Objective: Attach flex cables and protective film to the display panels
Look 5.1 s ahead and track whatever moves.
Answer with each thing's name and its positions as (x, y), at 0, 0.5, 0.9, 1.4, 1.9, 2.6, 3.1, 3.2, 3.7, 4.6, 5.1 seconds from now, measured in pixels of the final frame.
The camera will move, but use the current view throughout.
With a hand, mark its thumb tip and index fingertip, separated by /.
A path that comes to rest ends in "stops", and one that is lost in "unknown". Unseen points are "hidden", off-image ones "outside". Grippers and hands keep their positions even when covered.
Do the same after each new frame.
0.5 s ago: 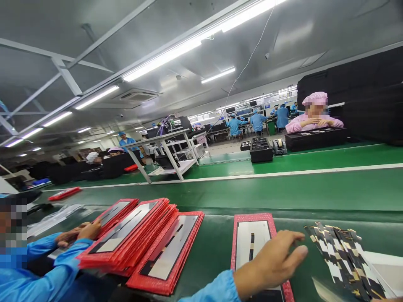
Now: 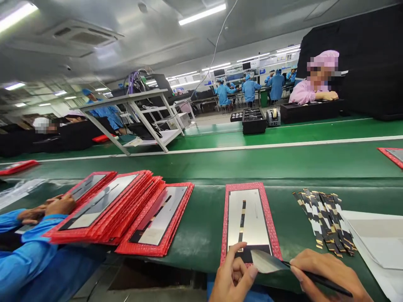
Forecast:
black tweezers: (315, 278) (310, 275) (307, 270) (303, 272) (290, 251) (289, 245) stops
gray protective film strip: (267, 262) (259, 262) (257, 265) (257, 272) (254, 256) (256, 251) stops
left hand: (252, 273)/(246, 244) (253, 266)/(258, 274) (245, 264)/(243, 275) (245, 277)/(244, 285) (243, 262)/(240, 269) (246, 253)/(241, 264) (245, 256)/(242, 262) (245, 255)/(243, 262) (245, 253)/(243, 262) (246, 253)/(244, 258) (245, 254)/(244, 258)
right hand: (297, 278)/(293, 278) (289, 274)/(287, 275) (289, 274)/(283, 267) (287, 275)/(285, 264) (279, 252)/(277, 252) (278, 245)/(276, 244) (277, 243)/(275, 245) stops

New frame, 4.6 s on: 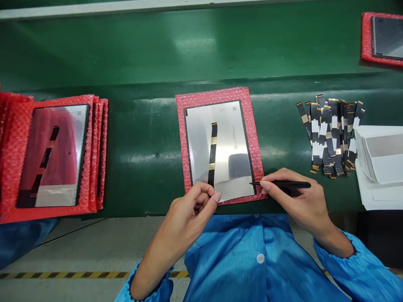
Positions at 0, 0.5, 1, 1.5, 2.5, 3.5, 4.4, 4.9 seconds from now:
black tweezers: (282, 184) (282, 184) (282, 184) (282, 184) (283, 185) (281, 185) (267, 186) (266, 181)
left hand: (220, 197)/(219, 197) (219, 197)/(219, 194) (220, 197)/(216, 199) (220, 197)/(220, 195) (232, 218)/(238, 194) (231, 219)/(237, 197) (243, 214)/(248, 190) (233, 208)/(234, 185)
right hand: (265, 183)/(262, 183) (265, 183)/(262, 182) (266, 182)/(262, 183) (266, 183)/(262, 183) (266, 184)/(262, 184) (265, 185)/(262, 184) (272, 199)/(252, 192) (276, 195)/(245, 185)

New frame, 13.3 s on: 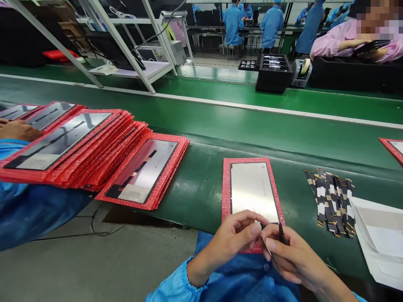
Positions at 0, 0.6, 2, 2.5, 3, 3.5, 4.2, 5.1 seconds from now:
black tweezers: (281, 235) (283, 210) (259, 206) (257, 205) (257, 205) (257, 206) (257, 206) (270, 211)
black flex cable: (264, 239) (274, 192) (250, 197) (248, 196) (248, 196) (249, 195) (248, 196) (254, 193)
left hand: (256, 227)/(266, 222) (239, 216)/(241, 211) (240, 239)/(241, 232) (238, 238)/(240, 232) (238, 239)/(240, 231) (237, 238)/(246, 223) (236, 242)/(246, 233) (241, 249)/(245, 229)
right hand: (267, 242)/(259, 248) (265, 214)/(268, 219) (246, 212)/(248, 217) (244, 211)/(246, 216) (244, 211)/(247, 216) (245, 212)/(248, 218) (245, 210)/(251, 218) (262, 211)/(262, 216)

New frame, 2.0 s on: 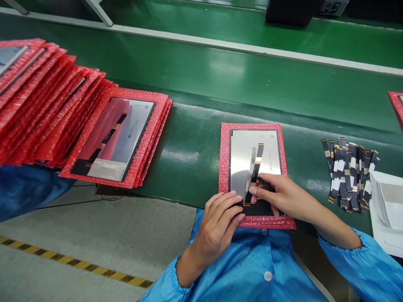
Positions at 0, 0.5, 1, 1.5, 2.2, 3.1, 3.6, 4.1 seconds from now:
black tweezers: (266, 184) (263, 182) (262, 183) (263, 184) (262, 184) (281, 191) (372, 212) outside
left hand: (241, 217)/(243, 210) (240, 215)/(242, 209) (240, 216)/(242, 209) (238, 215)/(249, 201) (237, 218)/(248, 210) (242, 223)/(248, 207) unknown
right hand: (250, 191)/(252, 195) (247, 190)/(249, 194) (247, 190)/(250, 194) (248, 190)/(252, 195) (248, 188)/(255, 196) (271, 192)/(270, 197) (369, 213)/(335, 215) outside

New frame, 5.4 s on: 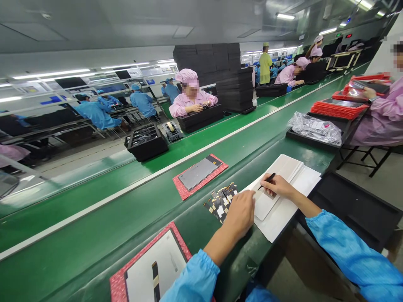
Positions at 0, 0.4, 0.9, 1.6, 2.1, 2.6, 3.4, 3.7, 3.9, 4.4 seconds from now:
black tweezers: (266, 182) (267, 195) (275, 249) (219, 276) (217, 273) (217, 277) (214, 278) (213, 279) stops
gray protective film strip: hidden (252, 201) (232, 265) outside outside outside outside outside outside outside
left hand: (258, 201)/(261, 191) (258, 177)/(261, 180) (219, 205)/(229, 200) outside outside outside outside outside outside outside
right hand: (261, 183)/(262, 186) (263, 199)/(262, 200) (260, 253)/(253, 252) (208, 290)/(201, 295) (207, 283)/(207, 289) (206, 290)/(204, 289) (205, 290)/(201, 291) stops

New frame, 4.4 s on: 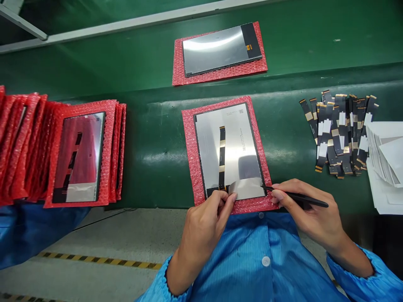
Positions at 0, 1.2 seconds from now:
black tweezers: (295, 196) (271, 203)
left hand: (225, 205)/(229, 192) (225, 199)/(215, 192)
right hand: (277, 195)/(273, 192) (278, 213)/(254, 207)

